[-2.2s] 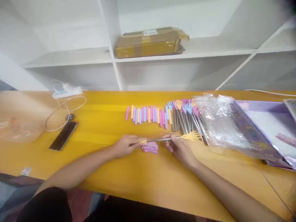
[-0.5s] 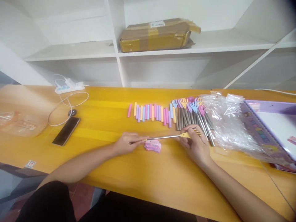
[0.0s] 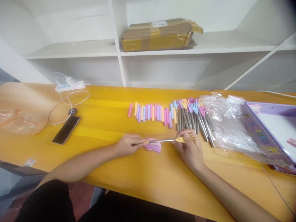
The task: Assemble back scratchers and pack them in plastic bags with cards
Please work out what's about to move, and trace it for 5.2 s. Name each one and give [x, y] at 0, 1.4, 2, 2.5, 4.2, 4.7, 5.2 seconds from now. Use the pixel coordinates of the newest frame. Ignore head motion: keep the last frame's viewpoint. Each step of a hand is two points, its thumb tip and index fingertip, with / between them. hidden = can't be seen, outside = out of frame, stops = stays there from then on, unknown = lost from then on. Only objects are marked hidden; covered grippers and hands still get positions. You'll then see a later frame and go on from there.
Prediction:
yellow telescopic back scratcher: [163, 141] [156, 140] [151, 142] [151, 145] [175, 138] [174, 139] [170, 141]
left hand: [145, 145]/[151, 141] [145, 142]/[148, 139] [140, 141]/[145, 139] [145, 144]/[148, 143] [106, 127]/[110, 123] [104, 129]/[109, 125] [107, 133]/[112, 129]
right hand: [184, 133]/[182, 136] [167, 143]/[169, 138] [164, 147]/[159, 140] [168, 150]/[161, 145] unknown

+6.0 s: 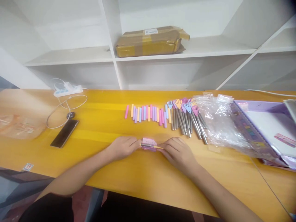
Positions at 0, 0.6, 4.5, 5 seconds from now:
yellow telescopic back scratcher: [146, 145] [144, 148] [161, 136] [147, 140]
left hand: [137, 146]/[139, 143] [133, 149]/[132, 148] [99, 131]/[97, 134] [141, 139]/[135, 141]
right hand: [161, 149]/[159, 147] [159, 153]/[157, 150] [235, 148]/[231, 144] [171, 141]/[164, 140]

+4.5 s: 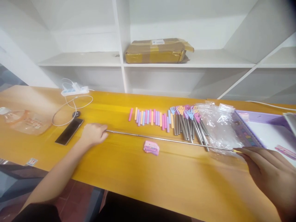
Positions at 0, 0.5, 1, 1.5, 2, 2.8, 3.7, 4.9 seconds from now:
yellow telescopic back scratcher: [164, 140] [150, 143] [151, 143] [151, 142] [151, 142] [151, 141] [162, 132] [166, 136]
left hand: [104, 131]/[101, 134] [144, 141]/[138, 143] [149, 144]/[144, 143] [150, 144]/[144, 142] [148, 142]/[145, 144] [148, 141]/[144, 142] [117, 123]/[115, 126] [107, 124]/[106, 125]
right hand: [237, 156]/[233, 152] [174, 146]/[166, 144] [165, 147]/[161, 144] [164, 147]/[161, 144] [161, 148]/[160, 147] [162, 146]/[162, 146] [214, 145]/[212, 145] [241, 154]/[235, 151]

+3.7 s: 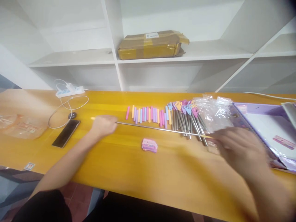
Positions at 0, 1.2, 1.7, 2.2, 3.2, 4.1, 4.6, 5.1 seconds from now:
yellow telescopic back scratcher: [160, 129] [163, 133] [165, 134] [164, 134] [156, 126] [148, 131] [149, 128] [150, 120]
left hand: [114, 123]/[112, 126] [103, 124]/[103, 125] [104, 126]/[102, 128] [102, 126]/[101, 127] unknown
right hand: [212, 139]/[210, 140] [239, 147]/[234, 145] [240, 147]/[237, 145] [239, 148]/[236, 146] [192, 130]/[184, 130] [164, 133]/[160, 135] [169, 132]/[168, 123] [223, 122]/[232, 121]

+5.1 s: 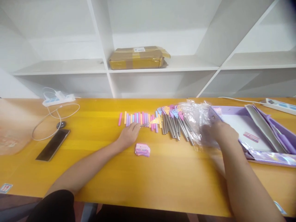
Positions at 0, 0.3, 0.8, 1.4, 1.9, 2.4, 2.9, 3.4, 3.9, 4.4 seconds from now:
yellow telescopic back scratcher: [142, 125] [143, 124] [142, 124] [146, 139] [153, 134] [156, 144] [151, 148] [153, 147] [152, 147] [146, 140]
clear plastic bag: [203, 123] [206, 122] [207, 124] [155, 134] [153, 147] [123, 120] [122, 119] [124, 122] [128, 124] [127, 121]
left hand: [138, 129]/[140, 127] [137, 130]/[142, 126] [139, 129]/[144, 127] [149, 138]/[153, 140] [153, 146]/[150, 148] [125, 114]/[127, 120] [130, 118]/[132, 122] [130, 120]/[133, 121] [135, 127]/[136, 127] [136, 124]/[135, 124]
right hand: [205, 124]/[212, 123] [214, 122]/[215, 122] [221, 118]/[219, 118] [162, 128]/[159, 126] [156, 133]/[154, 136] [157, 146]/[153, 149] [151, 148]/[144, 150] [152, 147]/[145, 147] [152, 149]/[150, 156] [151, 148]/[152, 154]

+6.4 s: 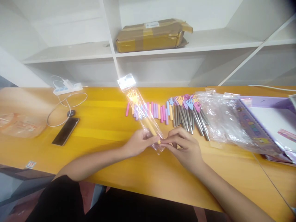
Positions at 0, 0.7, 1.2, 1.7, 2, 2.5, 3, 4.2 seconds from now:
yellow telescopic back scratcher: [145, 118] [147, 117] [148, 118] [153, 119] stops
clear plastic bag: [142, 113] [147, 119] [148, 118] [152, 117] [152, 117] [151, 118] stops
left hand: [160, 137]/[161, 139] [160, 135]/[158, 136] [161, 137]/[158, 137] [161, 140]/[161, 142] [163, 148]/[163, 140] [162, 145]/[159, 145] [162, 146]/[164, 142] [162, 146]/[160, 141]
right hand: [163, 143]/[162, 143] [160, 154]/[155, 146] [164, 150]/[156, 148] [162, 144]/[161, 144] [162, 143]/[163, 144] [163, 141]/[163, 141] [161, 140]/[166, 146] [161, 141]/[160, 149]

